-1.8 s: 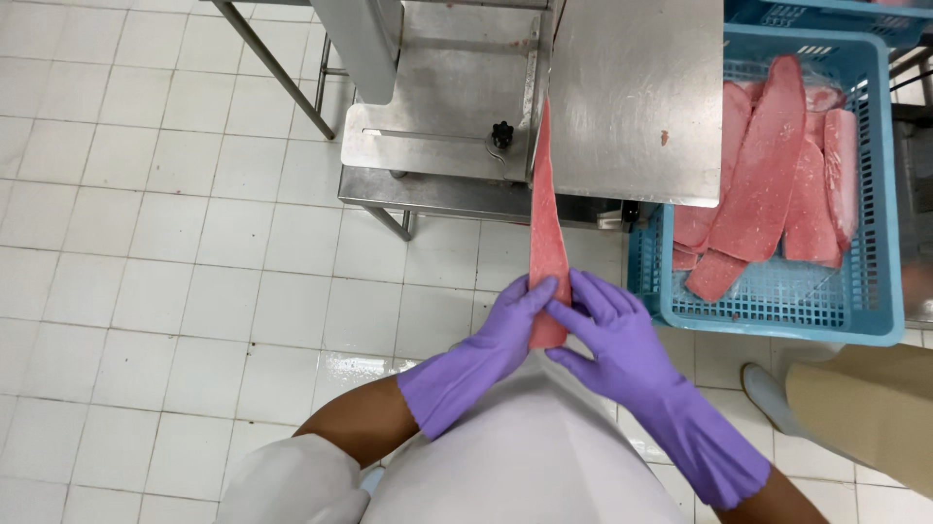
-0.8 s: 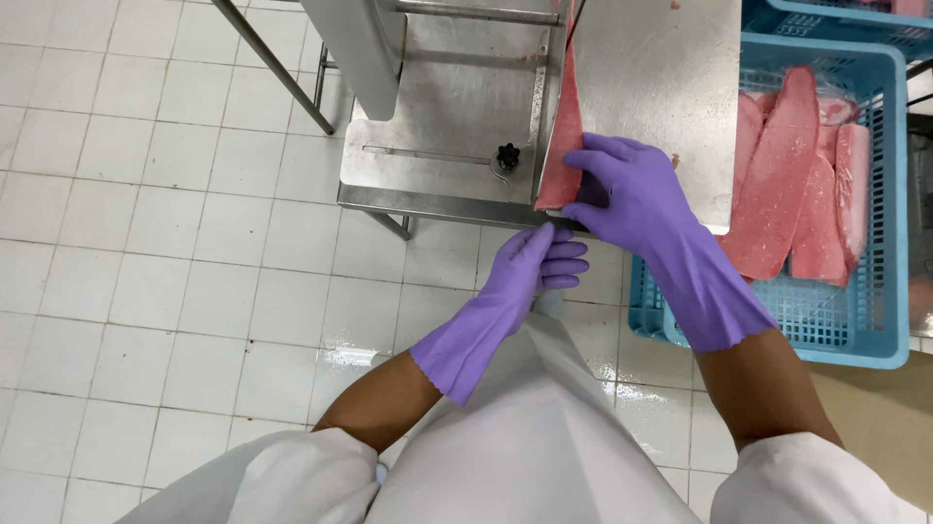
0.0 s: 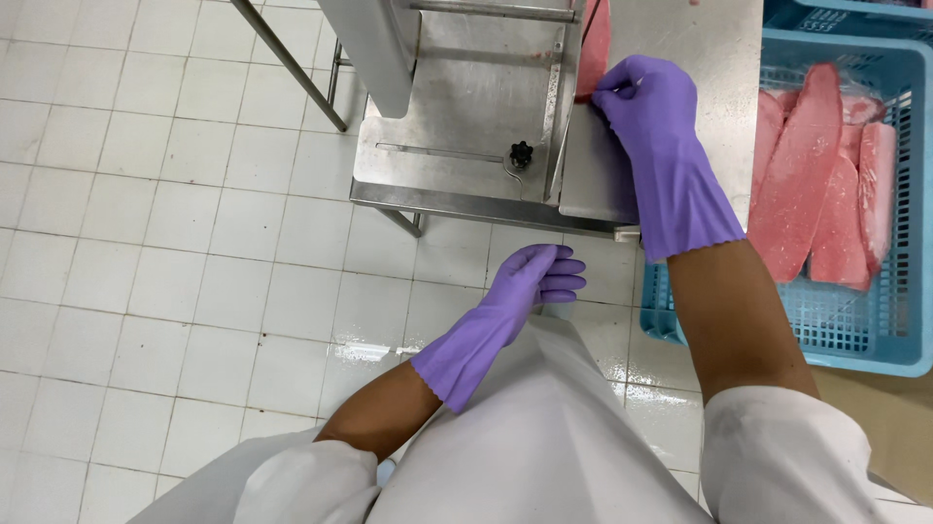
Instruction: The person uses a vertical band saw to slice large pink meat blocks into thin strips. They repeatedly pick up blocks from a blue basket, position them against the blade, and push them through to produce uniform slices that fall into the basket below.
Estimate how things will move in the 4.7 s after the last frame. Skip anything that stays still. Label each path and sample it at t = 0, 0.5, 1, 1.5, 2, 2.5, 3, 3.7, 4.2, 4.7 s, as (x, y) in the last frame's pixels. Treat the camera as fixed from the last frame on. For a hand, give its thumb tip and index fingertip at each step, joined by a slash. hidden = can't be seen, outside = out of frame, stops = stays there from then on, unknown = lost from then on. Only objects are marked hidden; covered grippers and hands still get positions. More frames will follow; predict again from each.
narrow tapered pink meat slab: (593, 47) (593, 22) (572, 192) (572, 133) (583, 44) (586, 3) (580, 131) (583, 41) (577, 42) (587, 10)
left hand: (555, 247)/(570, 254) (551, 240)/(566, 248) (571, 239)/(584, 246) (568, 214)/(588, 237) (549, 233)/(569, 244) (537, 236)/(554, 246) (539, 239)/(555, 244) (529, 185)/(540, 175) (592, 0)/(567, 9) outside
right hand: (602, 97)/(600, 87) (611, 36)/(592, 12) (560, 294)/(569, 254) (572, 207)/(562, 166) (588, 103)/(582, 93) (600, 54)/(592, 41) (596, 173)/(581, 147) (589, 96)/(573, 99) (622, 193)/(626, 178) (786, 289)/(810, 272)

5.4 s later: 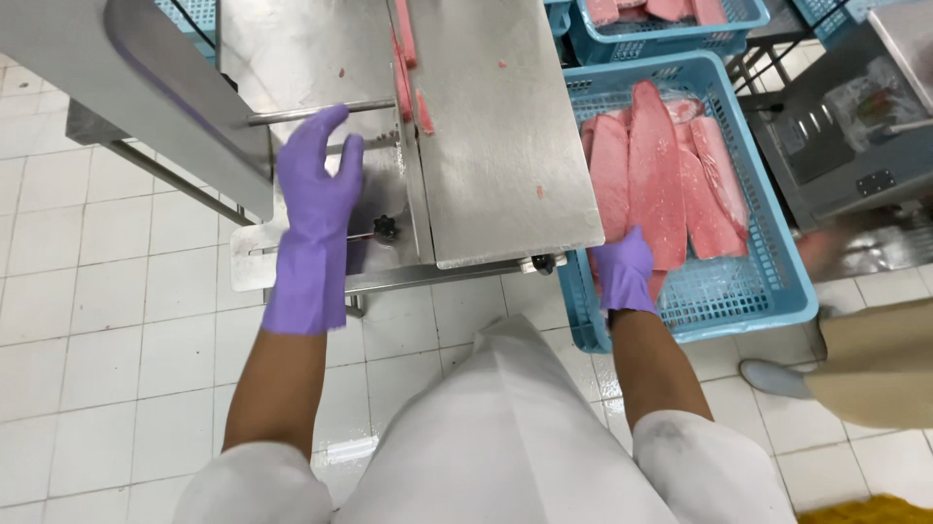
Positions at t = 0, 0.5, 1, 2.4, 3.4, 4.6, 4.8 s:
long pink meat slab with white streaks: (720, 175) (720, 175) (720, 175) (785, 149) (640, 272) (435, 204) (424, 170)
oblong pink meat slab: (609, 182) (612, 164) (608, 161) (602, 174) (602, 174) hidden hidden
left hand: (358, 134)/(349, 109) (351, 259)/(354, 239) (349, 281)/(350, 264) (366, 237)/(360, 213) (506, 296)/(515, 304) (440, 270)/(447, 269) (438, 269)/(452, 273)
right hand: (596, 233)/(615, 233) (622, 203)/(631, 204) (639, 203)/(641, 211) (748, 186)/(753, 182) (574, 290)/(597, 269) (467, 304)/(444, 257) (462, 267)/(437, 218)

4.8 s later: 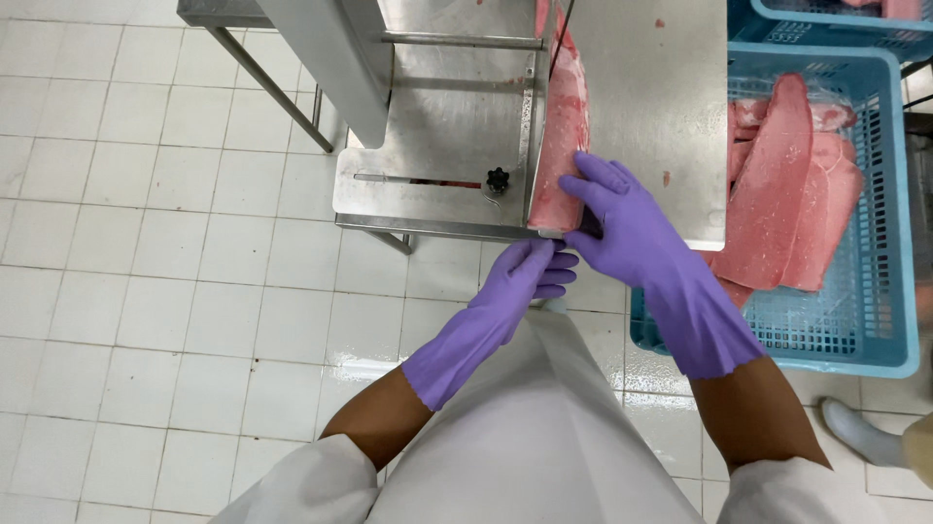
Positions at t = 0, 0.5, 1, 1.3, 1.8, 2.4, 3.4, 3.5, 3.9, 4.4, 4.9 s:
long pink meat slab with white streaks: (561, 128) (565, 31) (564, 176) (552, 166) (559, 56) (562, 172) (558, 57) (558, 50) (557, 48) (558, 19) (573, 25)
left hand: (550, 236)/(558, 243) (522, 257)/(534, 260) (547, 234)/(564, 237) (546, 236)/(556, 239) (526, 255)/(539, 260) (535, 252)/(553, 251) (532, 263)/(545, 267) (530, 263)/(544, 266) (521, 265)/(535, 268) (502, 267)/(516, 266) (521, 270)/(531, 270)
right hand: (572, 240)/(563, 183) (571, 89)/(566, 46) (567, 283)/(563, 238) (553, 272)/(547, 228) (555, 119)/(567, 76) (556, 274)/(556, 225) (557, 91)/(556, 85) (565, 74)/(558, 70) (593, 91)/(566, 69) (591, 64)/(553, 15) (603, 54)/(580, 21)

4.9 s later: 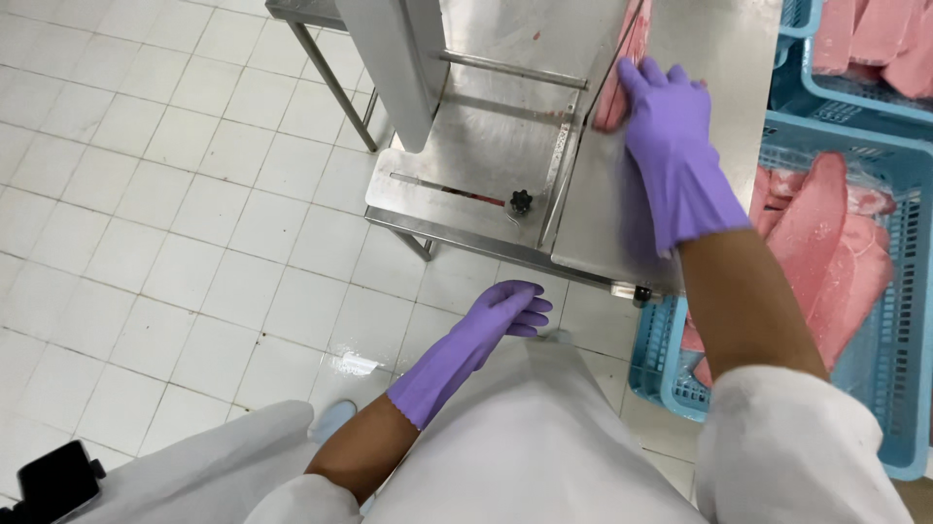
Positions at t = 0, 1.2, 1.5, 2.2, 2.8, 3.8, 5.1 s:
long pink meat slab with white streaks: (622, 65) (560, 231) (560, 211) (588, 120) (614, 82) (673, 31) (673, 31)
large wide pink meat slab: (803, 250) (803, 250) (803, 250) (803, 250) (803, 250) (819, 248) (778, 228)
left hand: (531, 285)/(541, 288) (545, 269)/(559, 280) (546, 260)/(564, 261) (522, 246)/(525, 240) (631, 56)/(597, 55) (547, 55)/(554, 30) (525, 108)/(541, 76)
right hand: (646, 97)/(630, 63) (553, 311)/(552, 263) (539, 312)/(548, 248) (562, 202)/(564, 162) (611, 181)/(611, 167) (777, 302)/(835, 313) (829, 322)/(852, 323)

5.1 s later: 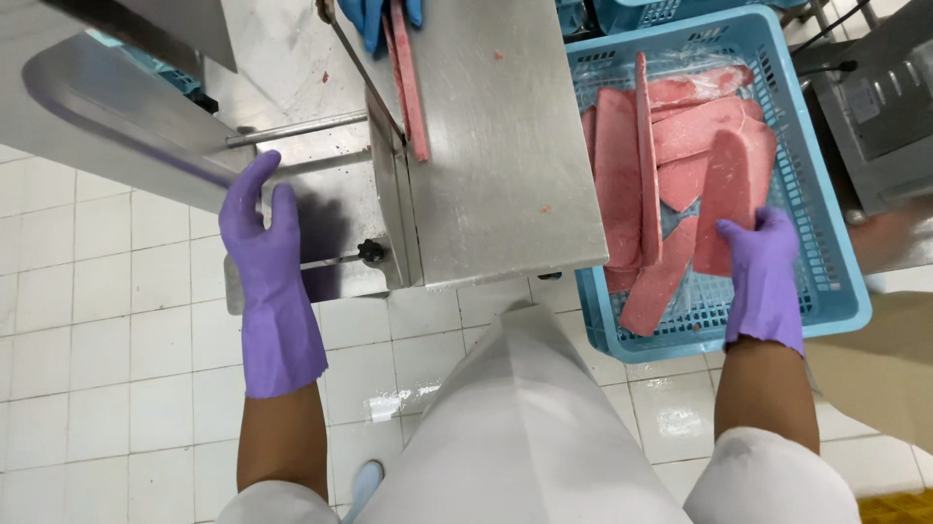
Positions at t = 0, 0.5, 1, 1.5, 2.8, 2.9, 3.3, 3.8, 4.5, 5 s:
flat-ended pink meat slab: (725, 201) (501, 231) (444, 251) (415, 112) (411, 83) (415, 84) (431, 247) (429, 238) (416, 141) (409, 93)
left hand: (287, 191)/(280, 157) (453, 332)/(482, 308) (423, 318)/(437, 322) (416, 328)/(428, 321) (415, 323)/(432, 315) (411, 322)/(429, 312) (404, 336)/(420, 319) (405, 296)/(420, 286) (409, 311)/(426, 303) (409, 315)/(430, 308)
right hand: (715, 229)/(736, 221) (493, 278)/(510, 210) (459, 349)/(429, 314) (415, 198)/(397, 154) (408, 144)/(394, 117) (416, 142)/(404, 120) (435, 358)/(416, 327) (418, 352)/(392, 293) (429, 215)/(414, 200) (401, 124)/(387, 103)

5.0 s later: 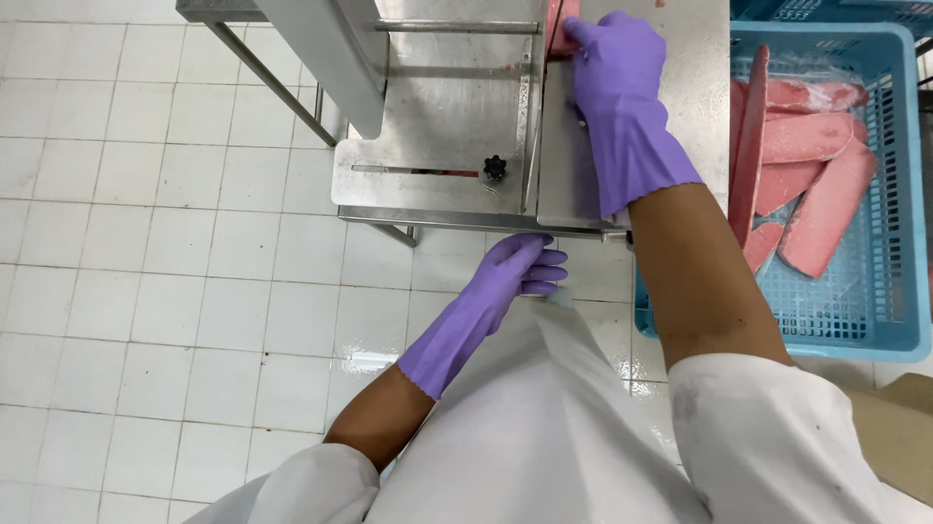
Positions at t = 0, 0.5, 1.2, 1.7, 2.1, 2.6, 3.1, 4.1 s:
flat-ended pink meat slab: (561, 26) (547, 178) (553, 62) (554, 39) (543, 158) (547, 80) (549, 52) (542, 16)
left hand: (540, 241)/(553, 241) (543, 238)/(557, 241) (533, 252)/(547, 258) (530, 263)/(544, 266) (506, 269)/(520, 270) (502, 278)/(517, 279) (498, 279)/(512, 279) (508, 263)/(516, 267)
right hand: (574, 48)/(565, 23) (554, 252)/(549, 220) (565, 99)/(560, 94) (585, 68)/(550, 49) (544, 202)/(540, 177) (554, 108)/(545, 102) (561, 83)/(551, 69) (771, 209)/(799, 215)

